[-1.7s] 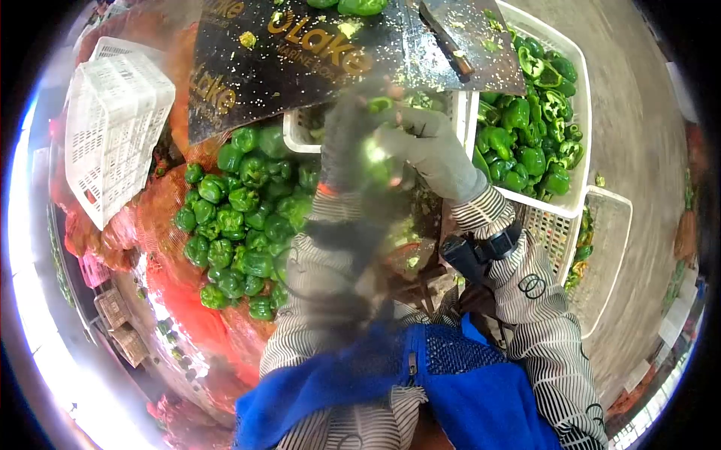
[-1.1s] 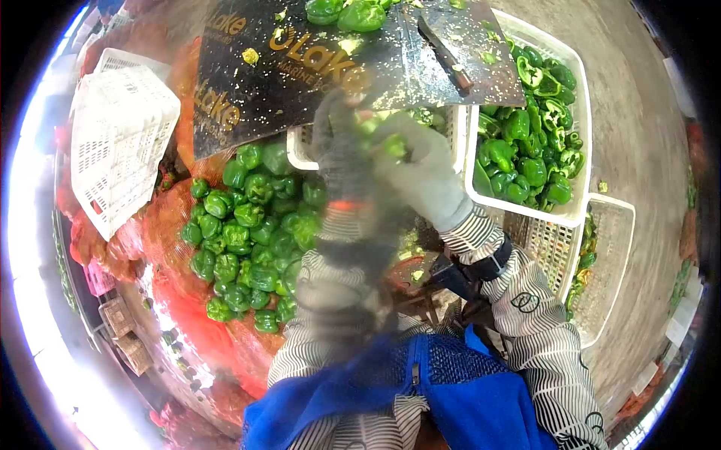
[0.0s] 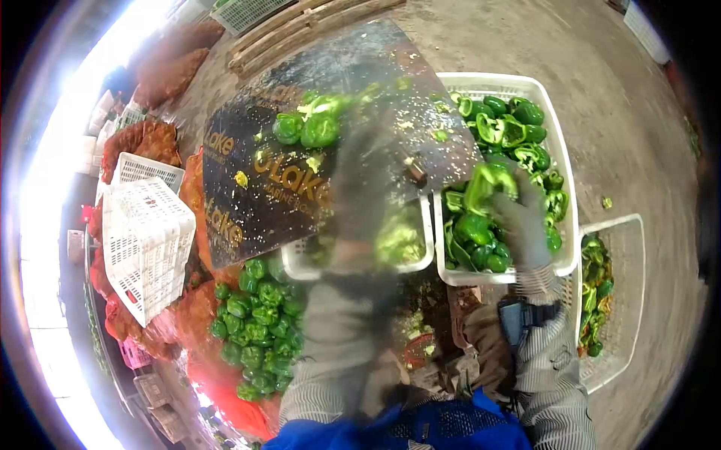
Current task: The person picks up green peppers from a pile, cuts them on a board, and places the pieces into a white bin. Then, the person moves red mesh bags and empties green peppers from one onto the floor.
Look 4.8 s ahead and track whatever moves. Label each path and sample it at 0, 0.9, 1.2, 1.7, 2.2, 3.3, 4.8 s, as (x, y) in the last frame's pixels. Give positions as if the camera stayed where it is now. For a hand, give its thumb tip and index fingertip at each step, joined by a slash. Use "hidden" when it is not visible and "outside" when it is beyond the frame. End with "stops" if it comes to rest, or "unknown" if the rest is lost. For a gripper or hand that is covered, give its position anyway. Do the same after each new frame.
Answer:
green bell pepper: (489, 187) (469, 225) hidden hidden hidden hidden hidden
green bell pepper: (320, 130) (314, 141) (306, 182) (387, 265) (412, 234) hidden hidden
green bell pepper: hidden hidden (285, 182) (285, 182) (285, 182) (304, 184) (269, 324)
left hand: (375, 151)/(367, 126) (323, 151)/(312, 136) (332, 193)/(320, 164) (404, 291)/(390, 266) (409, 279)/(405, 260) (347, 240)/(337, 227) (249, 359)/(247, 344)
right hand: (493, 205)/(490, 166) (494, 230)/(488, 209) (381, 228)/(392, 153) (381, 278)/(368, 245) (393, 257)/(389, 230) (435, 232)/(433, 204) (282, 375)/(278, 348)

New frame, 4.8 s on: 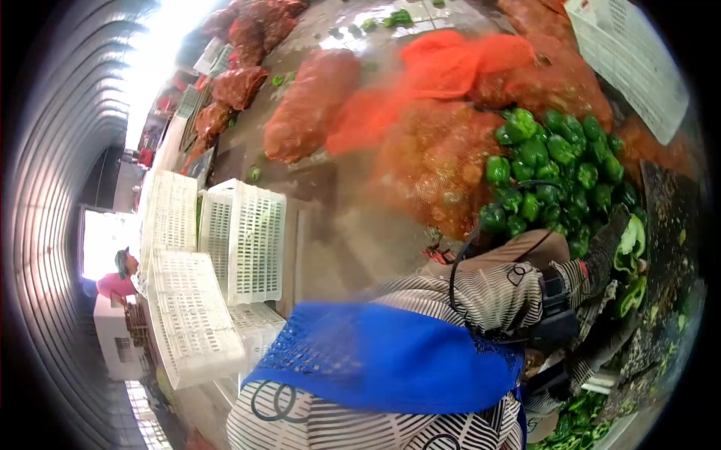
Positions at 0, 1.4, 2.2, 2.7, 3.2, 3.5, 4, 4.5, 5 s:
green bell pepper: (631, 256) (610, 310) (645, 356) (628, 361) (612, 397) (607, 394) (622, 380) (610, 392) (616, 343)
left hand: (625, 230)/(625, 220) (596, 330)/(622, 277) (632, 378)/(654, 345) (623, 397)/(639, 379) (610, 422)/(622, 409) (608, 427)/(615, 418) (617, 409)/(633, 391) (600, 432)/(616, 417) (630, 359)/(629, 354)
right hand: (634, 311)/(638, 300) (581, 337)/(597, 320) (610, 386)/(622, 381) (594, 410)/(613, 408) (576, 425)/(599, 415) (584, 441)/(600, 432) (584, 414)/(596, 407) (578, 407)/(592, 400) (605, 411)/(613, 408)

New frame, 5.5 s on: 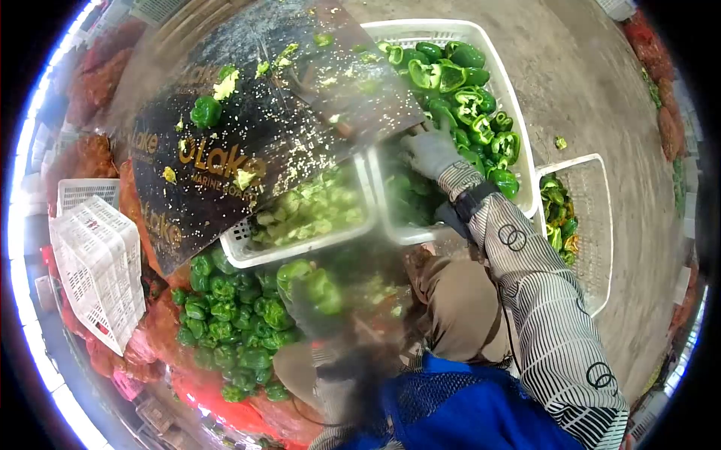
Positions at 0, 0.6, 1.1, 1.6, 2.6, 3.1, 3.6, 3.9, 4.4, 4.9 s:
green bell pepper: (310, 286) (311, 299) (309, 288) (319, 325) (353, 398) (327, 367) (258, 345) (229, 305) (417, 218) (272, 251)
left hand: (318, 274)/(299, 262) (301, 285)/(298, 271) (296, 287)/(292, 259) (320, 346)/(285, 296) (356, 391)/(335, 353) (322, 353)/(307, 319) (239, 312)/(205, 314) (256, 278)/(224, 275) (427, 216)/(414, 185) (277, 246)/(267, 216)
right hand: (405, 155)/(408, 142) (376, 202)/(354, 185) (356, 316)/(344, 284) (372, 326)/(359, 288) (349, 386)/(334, 359) (338, 366)/(302, 337) (265, 253)/(266, 219) (362, 227)/(354, 210) (399, 180)/(394, 158) (314, 237)/(307, 216)

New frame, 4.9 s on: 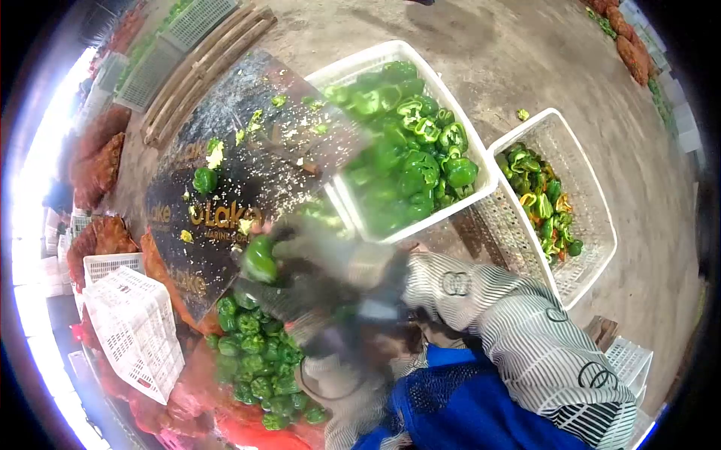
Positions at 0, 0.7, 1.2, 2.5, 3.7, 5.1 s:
green bell pepper: (260, 259) (223, 167) hidden hidden hidden hidden
green bell pepper: (205, 180) (205, 180) (205, 180) hidden (260, 278) hidden
left hand: (263, 256)/(256, 240) (232, 209)/(210, 206) (243, 146)/(226, 137) (263, 261)/(234, 247) (259, 265)/(229, 254) (242, 328)/(231, 324)
right hand: (282, 241)/(275, 228) (285, 218)/(282, 211) (285, 190)/(279, 178) (256, 249)/(252, 233) (240, 232)/(245, 231) (267, 342)/(255, 333)

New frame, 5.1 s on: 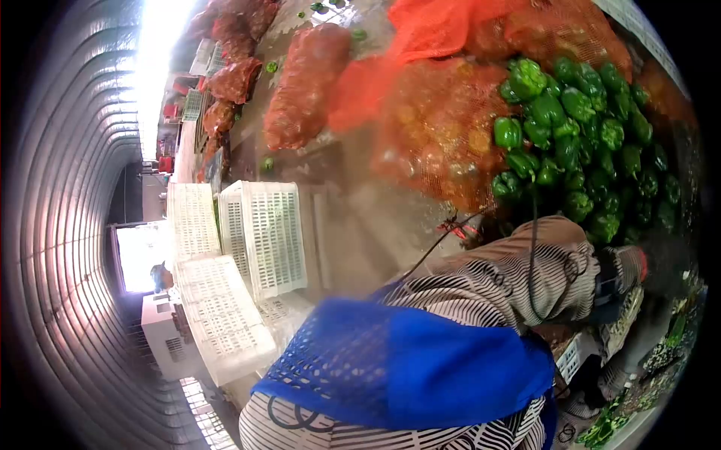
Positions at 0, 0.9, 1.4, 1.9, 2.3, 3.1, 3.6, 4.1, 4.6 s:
green bell pepper: hidden hidden hidden (643, 328) hidden hidden (637, 363) (627, 368) (629, 357)
left hand: (675, 294)/(683, 275) (664, 308)/(676, 295) (632, 386)/(643, 363) (654, 375)/(661, 362) (614, 420)/(623, 414) (667, 347)/(676, 333) (620, 386)/(656, 352) (632, 365)/(648, 355) (661, 377)/(671, 366)
right hand: (654, 294)/(663, 281) (644, 343)/(657, 327) (624, 365)/(643, 355) (587, 386)/(605, 379) (602, 425)/(614, 430) (637, 388)/(643, 385) (619, 379)/(641, 362) (624, 358)/(643, 354) (617, 430)/(627, 438)

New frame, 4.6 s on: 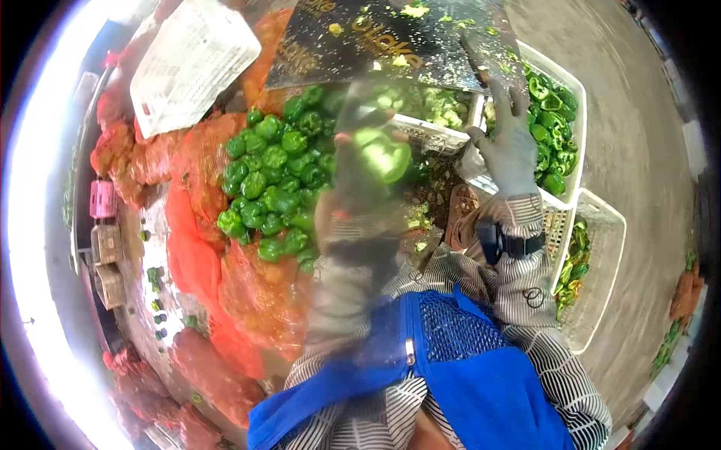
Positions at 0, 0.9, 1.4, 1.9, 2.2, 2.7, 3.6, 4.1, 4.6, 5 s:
green bell pepper: (381, 155) (426, 153) (424, 128) (453, 119) (466, 108) hidden hidden hidden hidden hidden
left hand: (334, 128)/(364, 95) (418, 117)/(412, 111) (417, 96)/(424, 104) (449, 96)/(453, 99) (460, 87)/(463, 88) (506, 128)/(504, 114) (485, 124)/(481, 118) (476, 164)/(474, 165) (488, 173)/(487, 177) (499, 158)/(500, 163)
right hand: (474, 117)/(485, 89) (436, 156)/(437, 136) (447, 137)/(436, 124) (460, 114)/(456, 106) (481, 97)/(481, 84) (576, 118)/(581, 111) (503, 127)/(501, 121) (508, 124)/(513, 119) (551, 189)/(535, 193) (549, 184)/(540, 186)

